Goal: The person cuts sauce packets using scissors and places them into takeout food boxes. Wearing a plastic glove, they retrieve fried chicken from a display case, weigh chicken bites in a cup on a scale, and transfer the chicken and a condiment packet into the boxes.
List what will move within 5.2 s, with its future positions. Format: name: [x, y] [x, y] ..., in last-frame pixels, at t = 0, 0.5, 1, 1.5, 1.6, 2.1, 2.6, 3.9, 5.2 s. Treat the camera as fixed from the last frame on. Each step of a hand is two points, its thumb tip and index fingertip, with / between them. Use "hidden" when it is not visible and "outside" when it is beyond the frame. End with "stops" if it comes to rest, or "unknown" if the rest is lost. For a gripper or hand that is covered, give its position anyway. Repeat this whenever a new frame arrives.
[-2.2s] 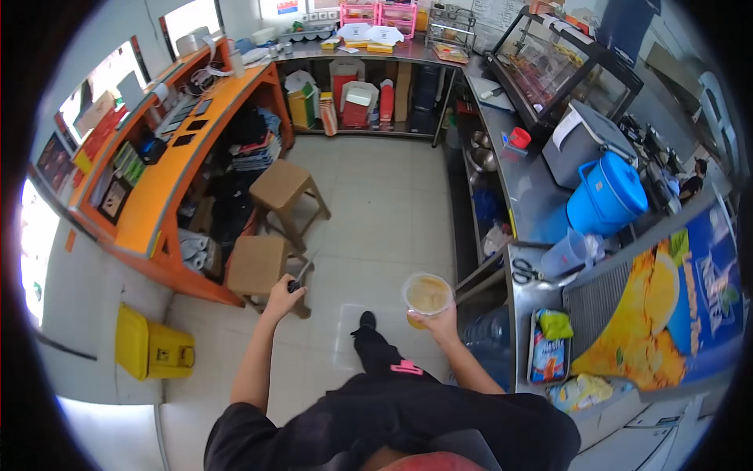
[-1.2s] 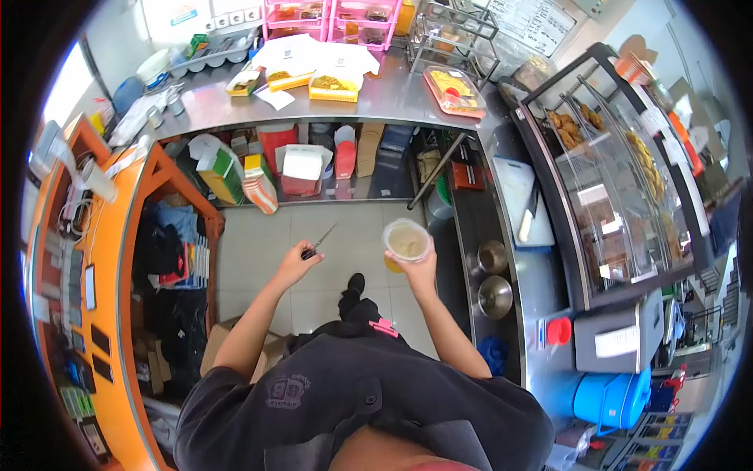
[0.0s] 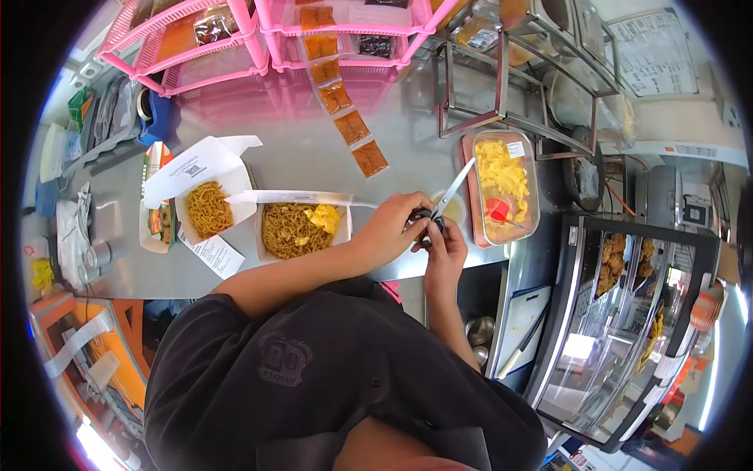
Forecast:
black-handled scissors: [439, 210] [493, 165] [509, 194] [497, 182] [491, 167] [446, 145] [395, 140] [381, 154] [357, 132]
strip of orange sauce packets: [334, 94] [345, 104] [334, 89] [336, 67] [336, 58] [335, 71] [309, 81] [329, 84] [342, 83]
orange sauce packet: [369, 158] [371, 153] [365, 144] [344, 113] [338, 104] [346, 149] [317, 163] [328, 182] [351, 157]
orange sauce packet: [351, 126] [351, 126] [349, 123] [347, 119] [346, 118] [341, 108] [318, 119] [337, 131] [352, 113]
orange sauce packet: [335, 97] [335, 97] [338, 96] [338, 91] [338, 90] [338, 79] [303, 90] [328, 98] [346, 80]
left hand: [424, 224]/[428, 209] [396, 147]/[351, 153] [373, 148]/[344, 152] [356, 92]/[353, 83] [330, 90]/[333, 80] [337, 159]/[326, 102] [319, 185]/[301, 108] [330, 202]/[332, 129] [350, 173]/[356, 114]
right hand: [432, 225]/[429, 216] [510, 185]/[495, 181] [532, 208]/[509, 211] [524, 192]/[503, 190] [518, 192]/[495, 190] [464, 155]/[444, 174] [421, 148]/[428, 145] [402, 157]/[417, 160] [369, 135]/[386, 149]

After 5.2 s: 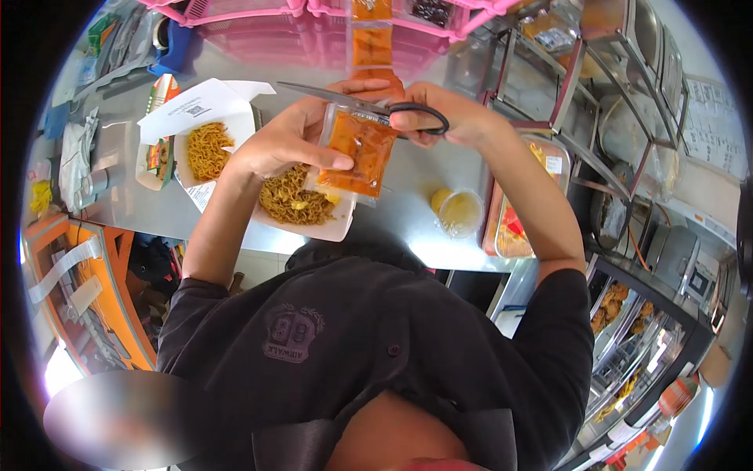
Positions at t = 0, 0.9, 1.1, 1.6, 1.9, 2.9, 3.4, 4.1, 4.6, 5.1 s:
black-handled scissors: [379, 111] [429, 116] [429, 116] [429, 116] [429, 116] [422, 112] [419, 107] [446, 138] [442, 150] [414, 145]
strip of orange sauce packets: [372, 47] [388, 21] [383, 16] [381, 19] [393, 28] [365, 36] [371, 58] [363, 75] [350, 65] [343, 66]
orange sauce packet: [355, 153] [401, 133] [397, 131] [396, 139] [423, 159] [397, 144] [397, 144] hidden hidden hidden
orange sauce packet: [376, 87] [386, 57] [382, 49] [378, 51] [391, 82] [364, 71] [375, 114] [364, 174] [342, 159] [338, 168]
orange sauce packet: [372, 47] [595, 181] [595, 181] [595, 181] [595, 181] [595, 181] [405, 94] [365, 124] [344, 91] [338, 100]
sliding glass display case door: [575, 407] [575, 407] [562, 418] [597, 379] [616, 358] [630, 330] stops
left hand: [355, 165]/[383, 88] [357, 105]/[373, 52] [359, 104]/[371, 54] [355, 118]/[372, 68] [379, 138]/[394, 79] [334, 80]/[347, 81] [365, 133]/[373, 116] [356, 154]/[359, 104] [343, 152]/[338, 71] [341, 163]/[332, 71]
right hand: [390, 123]/[409, 139] [618, 307]/[622, 307] [585, 376]/[583, 384] [620, 341]/[619, 344] [642, 304]/[641, 307] [435, 126]/[440, 113] [413, 114]/[399, 118] [421, 161]/[424, 152] [464, 171]/[467, 177] [430, 168]/[449, 169]

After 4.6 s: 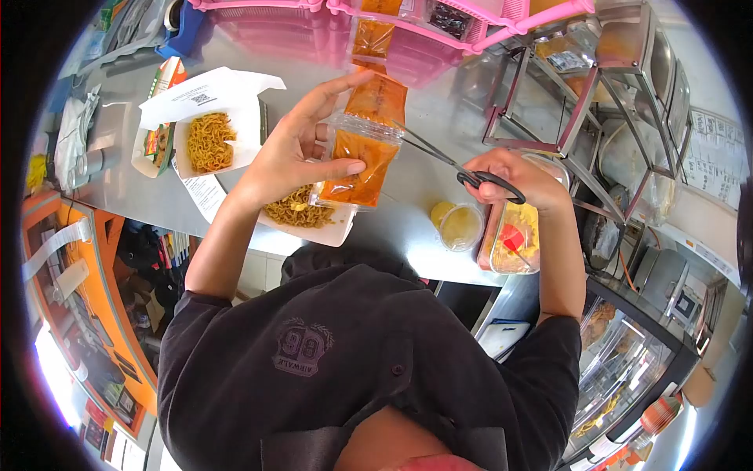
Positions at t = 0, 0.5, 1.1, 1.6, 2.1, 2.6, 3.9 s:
black-handled scissors: [459, 168] [432, 160] [424, 161] [417, 158] [406, 144] [378, 119] [452, 105]
strip of orange sauce packets: [376, 71] [369, 71] [379, 73] [387, 72] [395, 61] [397, 41] [388, 57]
orange sauce packet: [358, 167] [354, 177] [358, 182] [360, 183] [357, 174] [357, 171] hidden
orange sauce packet: [376, 100] [368, 108] [382, 118] [393, 118] [400, 117] [405, 78] [390, 151]
left hand: [361, 161]/[363, 75] [359, 172]/[358, 75] [367, 178]/[369, 86] [374, 181]/[376, 88] [373, 172]/[375, 84] [378, 161]/[383, 79] [376, 118]/[378, 72]
right hand: [481, 193]/[478, 196] [448, 186]/[462, 187] [437, 183]/[460, 189] [439, 175]/[457, 187] [417, 159]/[438, 175] [386, 126]/[417, 151] [397, 136]/[424, 122]

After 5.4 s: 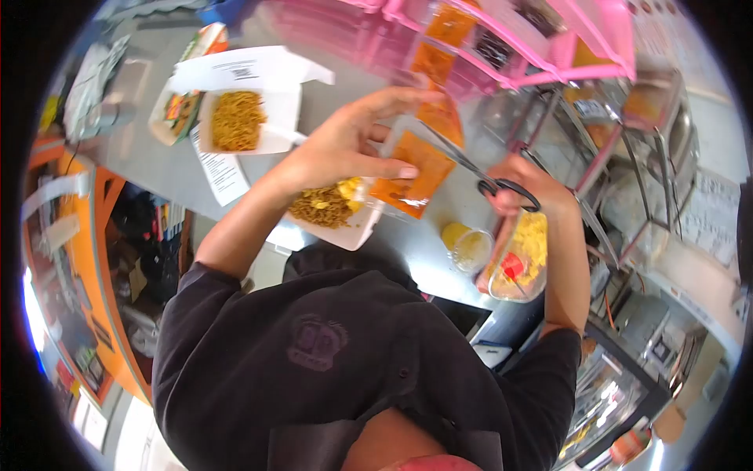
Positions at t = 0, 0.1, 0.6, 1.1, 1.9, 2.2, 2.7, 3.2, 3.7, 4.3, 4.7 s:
black-handled scissors: [480, 175] [481, 175] [474, 169] [465, 162] [452, 136] [436, 95] [471, 131] stops
strip of orange sauce packets: [434, 65] [435, 58] [436, 59] [439, 57] [442, 53] [412, 50] stops
orange sauce packet: hidden hidden hidden hidden hidden hidden [411, 143] [411, 143] [418, 146] [444, 160] [399, 216]
orange sauce packet: hidden hidden hidden hidden hidden [421, 164] [421, 164] [421, 164] [430, 167] [441, 172] [399, 248]
orange sauce packet: [412, 173] [415, 171] [413, 172] [414, 170] [411, 155] [405, 149] [357, 86] [212, 89] [241, 87] [265, 93] [259, 92]
left hand: [413, 174]/[435, 98] [409, 171]/[434, 100] [413, 178]/[438, 106] [418, 179]/[442, 105] [423, 160]/[442, 96] [416, 139]/[435, 81] [367, 79]/[385, 48] [182, 103]/[197, 76] [227, 97]/[234, 85] [248, 97]/[259, 80] [308, 243]/[306, 208]
right hand: [498, 201]/[509, 208] [500, 203]/[510, 206] [495, 197]/[503, 199] [489, 191]/[493, 192] [467, 152]/[473, 170] [440, 110]/[453, 134] [462, 151]/[484, 151] [437, 158]/[445, 122] [410, 161]/[420, 140] [438, 157]/[449, 149] [413, 244]/[427, 232]

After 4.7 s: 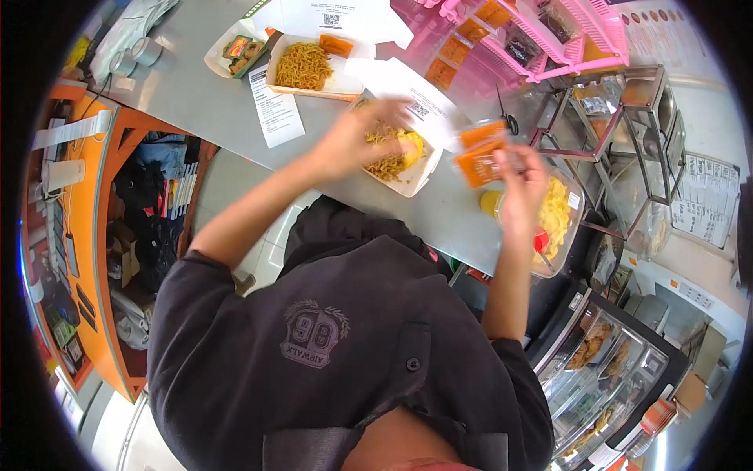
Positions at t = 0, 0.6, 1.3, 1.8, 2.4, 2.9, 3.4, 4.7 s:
orange sauce packet: [482, 135] [410, 198] [410, 134] [399, 116] [403, 118] stops
orange sauce packet: [481, 164] [408, 208] [408, 137] [398, 117] [402, 119] stops
left hand: [409, 141]/[410, 112] [402, 203]/[405, 205] [396, 135]/[401, 124] [237, 130]/[238, 121] [241, 125]/[243, 116] unknown
right hand: [497, 155]/[505, 149] [422, 184]/[420, 179] [414, 141]/[416, 134] [408, 120]/[412, 116] [404, 120]/[413, 117] [404, 117]/[411, 117] [299, 156]/outside [481, 470]/outside

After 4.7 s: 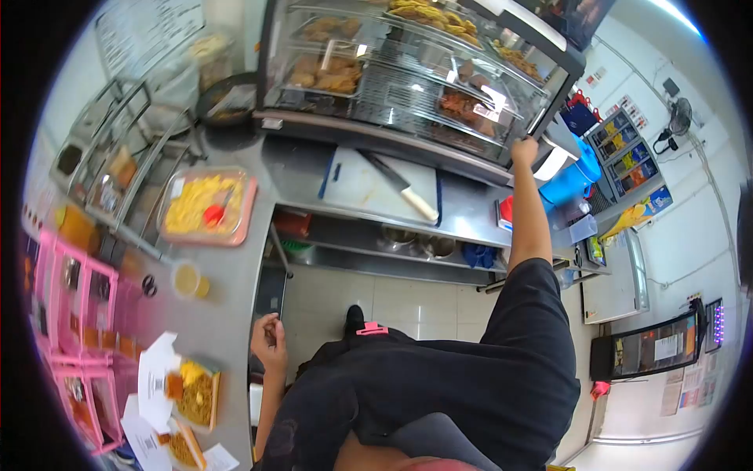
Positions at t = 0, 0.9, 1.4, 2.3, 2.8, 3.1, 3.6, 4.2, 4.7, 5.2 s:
sliding glass display case door: [471, 97] [443, 74] [402, 66] [383, 53] [376, 57] stops
clear plastic glove: [233, 101] [233, 101] [245, 101] [228, 112] [228, 91] [244, 73] [368, 153] [454, 165] [470, 152] [472, 133]
left hand: [277, 322]/[275, 316] [224, 95]/[225, 93] [238, 90]/[235, 91] [220, 119]/[218, 122] [217, 92]/[215, 98] [238, 79]/[234, 87] [401, 170]/[394, 168] [472, 193]/[475, 187] [475, 177]/[477, 173] [478, 165]/[479, 148]
right hand: [517, 138]/[522, 139] [503, 104]/[505, 106] [462, 88]/[463, 87] [428, 77]/[431, 74] [415, 126]/[419, 121] [311, 118]/[309, 103] [387, 169]/[383, 157] [490, 170]/[469, 155] [497, 146]/[473, 130] [462, 113]/[471, 103]

